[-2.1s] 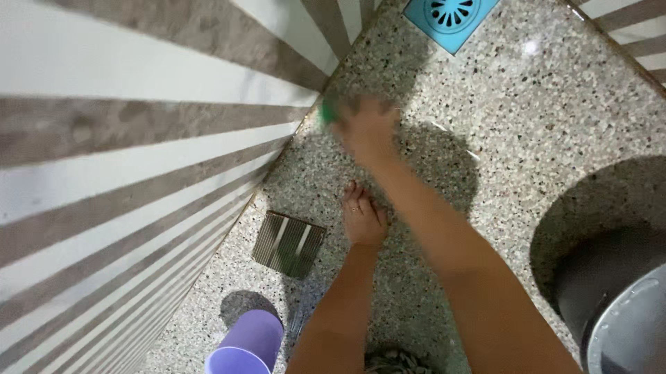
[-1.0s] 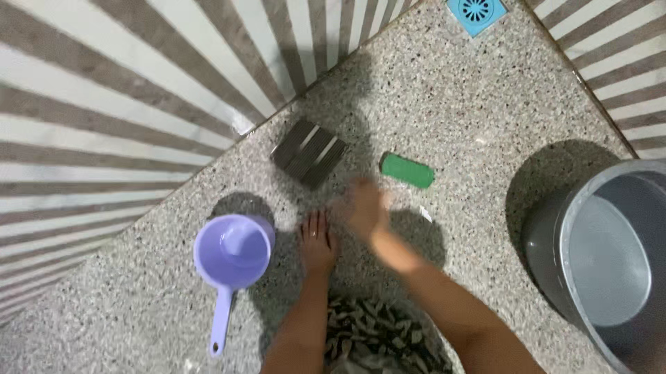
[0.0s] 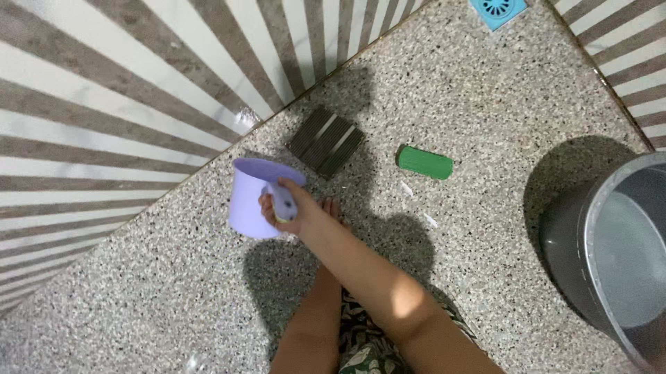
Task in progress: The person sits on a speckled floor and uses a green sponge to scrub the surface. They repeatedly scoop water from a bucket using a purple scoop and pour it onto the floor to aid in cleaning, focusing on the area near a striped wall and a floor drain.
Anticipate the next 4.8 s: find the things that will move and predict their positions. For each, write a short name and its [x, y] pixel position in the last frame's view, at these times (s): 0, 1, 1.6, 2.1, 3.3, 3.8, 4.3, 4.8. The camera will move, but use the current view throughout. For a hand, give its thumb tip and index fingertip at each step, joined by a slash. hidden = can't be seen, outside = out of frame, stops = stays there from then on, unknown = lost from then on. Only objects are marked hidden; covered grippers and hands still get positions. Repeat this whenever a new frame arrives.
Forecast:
green scrub brush: [425, 162] [425, 162] [425, 162] [425, 162] [425, 162] [425, 162] [449, 156] [440, 135]
purple water scoop: [264, 197] [304, 159] [414, 181] [527, 168] outside outside outside outside
left hand: [340, 217]/[331, 202] [349, 223]/[333, 200] [345, 218]/[333, 199] [463, 166]/[466, 141] [543, 121]/[543, 109] [415, 129]/[392, 116] [419, 137]/[406, 131] [418, 82]/[412, 66]
right hand: [275, 178]/[260, 191] [329, 133]/[315, 137] [422, 190]/[409, 193] [472, 213]/[497, 195] [651, 194]/[656, 171] outside [464, 172]/[481, 143] [444, 128]/[453, 113]

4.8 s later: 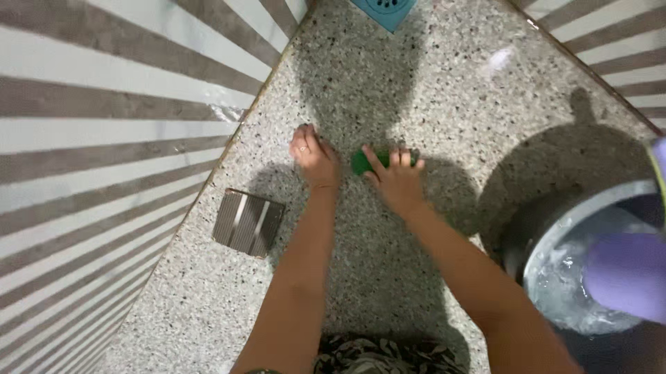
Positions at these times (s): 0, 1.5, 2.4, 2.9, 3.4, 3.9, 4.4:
green scrub brush: [383, 160] outside outside outside outside outside [333, 46]
left hand: [322, 138]/[309, 123] [318, 115]/[300, 111] [317, 115]/[302, 116] [341, 114]/[305, 115] [323, 115]/[300, 116] [325, 121]/[303, 123] [330, 115]/[307, 94]
right hand: [375, 168]/[381, 147] outside outside outside outside outside [325, 36]/[344, 15]

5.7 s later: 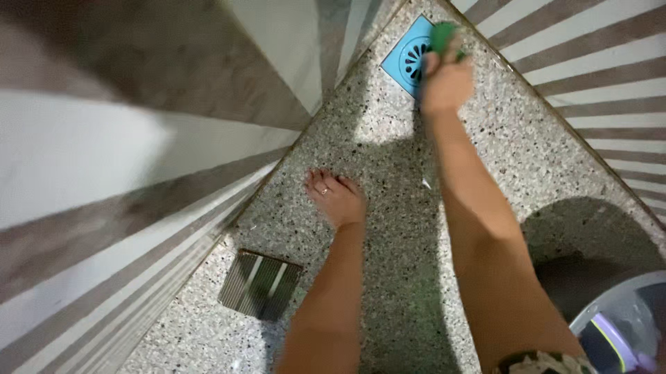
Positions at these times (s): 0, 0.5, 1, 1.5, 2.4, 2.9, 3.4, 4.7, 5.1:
green scrub brush: [446, 44] [426, 81] [458, 62] [450, 51] [503, 48] outside hidden [457, 116] [453, 129]
right hand: [430, 62]/[450, 49] [409, 88]/[428, 53] [434, 78]/[463, 49] [426, 67]/[458, 38] [498, 71]/[480, 28] [488, 5]/outside outside [456, 123]/[476, 102] [455, 131]/[465, 108]

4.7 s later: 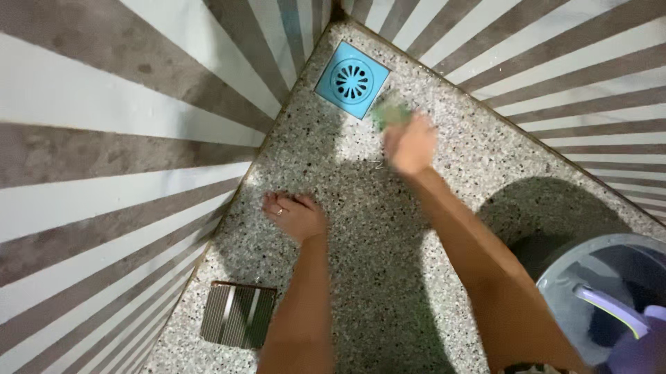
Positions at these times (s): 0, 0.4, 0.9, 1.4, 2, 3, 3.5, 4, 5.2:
green scrub brush: [396, 119] [394, 133] [388, 189] [417, 192] [352, 285] [367, 288] [335, 297] [355, 351] [412, 240]
left hand: [296, 194]/[284, 193] [295, 194]/[281, 193] [293, 196]/[282, 194] [338, 285]/[328, 267] [314, 343]/[304, 320] [315, 341]/[304, 321] [316, 342]/[305, 321] [316, 341]/[303, 320] [341, 247]/[330, 229]
right hand: [397, 126]/[410, 104] [396, 134]/[401, 111] [388, 196]/[391, 174] [401, 217]/[416, 193] [353, 291]/[351, 279] [353, 299]/[360, 286] [331, 309]/[340, 294] [366, 335]/[369, 325] [416, 239]/[431, 230]

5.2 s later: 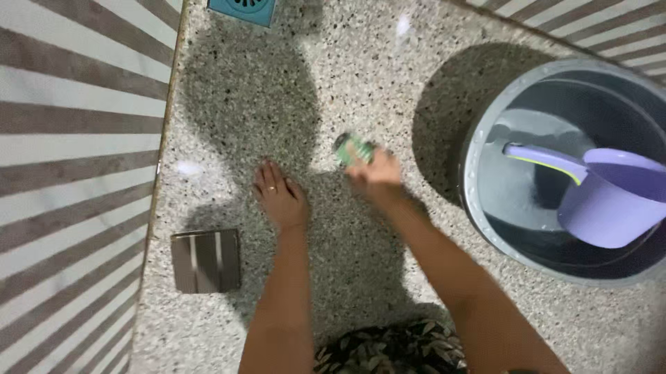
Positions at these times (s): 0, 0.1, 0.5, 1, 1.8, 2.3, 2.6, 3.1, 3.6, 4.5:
green scrub brush: [357, 153] [397, 101] [417, 68] [395, 57] outside outside [471, 14] [371, 61] [377, 54] [405, 47]
right hand: [359, 150]/[374, 138] [383, 111]/[400, 103] [387, 81]/[405, 74] [393, 69]/[403, 68] [386, 4]/[407, 3] [364, 1]/outside [442, 11]/outside [362, 67]/[369, 36] [358, 71]/[372, 66] [391, 56]/[421, 39]

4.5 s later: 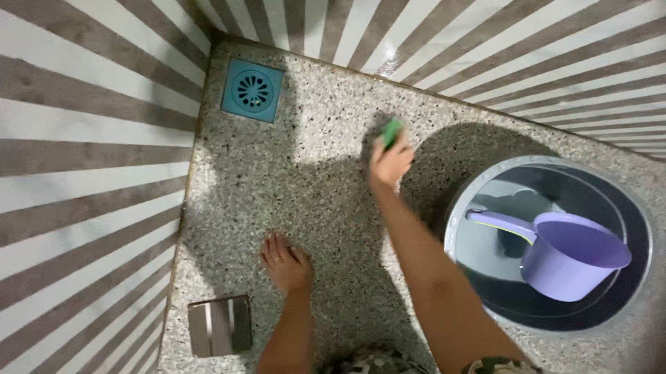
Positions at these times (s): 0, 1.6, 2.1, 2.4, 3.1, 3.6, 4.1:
green scrub brush: [391, 135] [523, 10] [442, 20] [412, 23] [368, 19] outside outside
left hand: [293, 249]/[277, 237] [294, 250]/[278, 238] [294, 250]/[278, 238] [296, 250]/[278, 238] [297, 250]/[279, 237] [305, 254]/[277, 238] [326, 238]/[270, 233]
right hand: [380, 142]/[404, 130] outside [468, 13]/[547, 6] [408, 40]/[389, 20] [380, 30]/[331, 1] outside outside

